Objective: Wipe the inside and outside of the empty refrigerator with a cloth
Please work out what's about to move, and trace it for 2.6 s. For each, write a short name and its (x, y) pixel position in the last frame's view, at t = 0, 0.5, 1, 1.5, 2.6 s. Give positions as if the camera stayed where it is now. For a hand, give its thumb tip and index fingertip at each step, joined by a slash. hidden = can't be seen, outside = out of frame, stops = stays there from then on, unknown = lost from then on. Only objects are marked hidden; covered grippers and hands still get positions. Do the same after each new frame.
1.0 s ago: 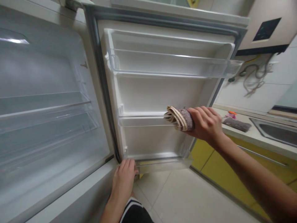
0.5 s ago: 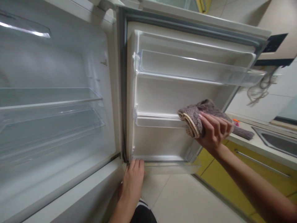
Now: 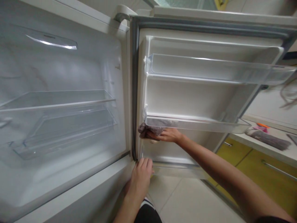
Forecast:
brown patterned cloth: (151, 131) (173, 153) (160, 134) (146, 136) (202, 90)
refrigerator door: (195, 96) (195, 95) (197, 95) (198, 99) (202, 113)
right hand: (156, 132)/(148, 134) (174, 162)/(172, 163) (172, 137)/(162, 134) (142, 160)/(134, 164) (187, 112)/(173, 107)

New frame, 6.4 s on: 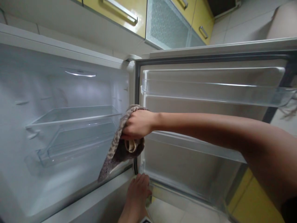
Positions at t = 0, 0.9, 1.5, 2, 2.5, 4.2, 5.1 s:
brown patterned cloth: (122, 142) (130, 110) (137, 88) (135, 96) (93, 178) outside outside
refrigerator door: (204, 121) (203, 126) (203, 127) (203, 124) (176, 120) stops
left hand: (143, 190)/(149, 180) (144, 190)/(148, 185) (145, 192)/(148, 185) (146, 193)/(149, 186) (79, 181)/(87, 163) (19, 194)/(31, 193) outside

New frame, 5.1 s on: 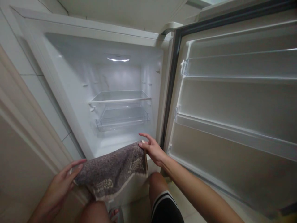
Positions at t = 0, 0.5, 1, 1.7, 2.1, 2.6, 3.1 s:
brown patterned cloth: (114, 170) (117, 166) (120, 161) (117, 152) (118, 157) (132, 159) (135, 156)
left hand: (86, 162)/(85, 157) (94, 171)/(93, 158) (101, 163)/(96, 157) (92, 150)/(88, 148) (109, 138)/(104, 143) (130, 141)/(127, 138) (124, 149)/(123, 147)
right hand: (138, 146)/(138, 134) (140, 138)/(136, 131) (140, 137)/(137, 130) (145, 136)/(146, 136) (131, 135)/(132, 138) (130, 135)/(128, 137) (141, 137)/(138, 136)

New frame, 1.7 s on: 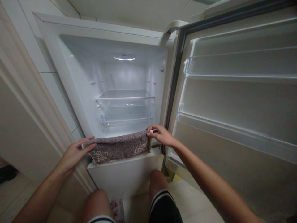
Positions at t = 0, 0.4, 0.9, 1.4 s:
brown patterned cloth: (120, 147) (121, 152) (133, 154) (136, 152)
left hand: (97, 143)/(93, 141) (113, 133)/(108, 137) (132, 137)/(129, 134) (126, 145)/(126, 143)
right hand: (146, 134)/(148, 133) (133, 132)/(134, 135) (132, 131)/(130, 134) (142, 133)/(140, 133)

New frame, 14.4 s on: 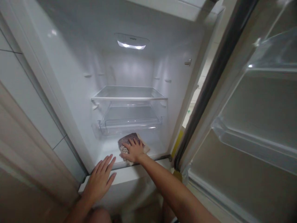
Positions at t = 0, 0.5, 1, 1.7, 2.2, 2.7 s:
brown patterned cloth: (131, 146) (125, 144) (119, 142) (151, 140) (136, 140) (120, 141)
left hand: (115, 171)/(116, 158) (114, 173)/(117, 157) (111, 172)/(116, 157) (111, 174)/(116, 159) (110, 175)/(116, 158) (107, 174)/(116, 158)

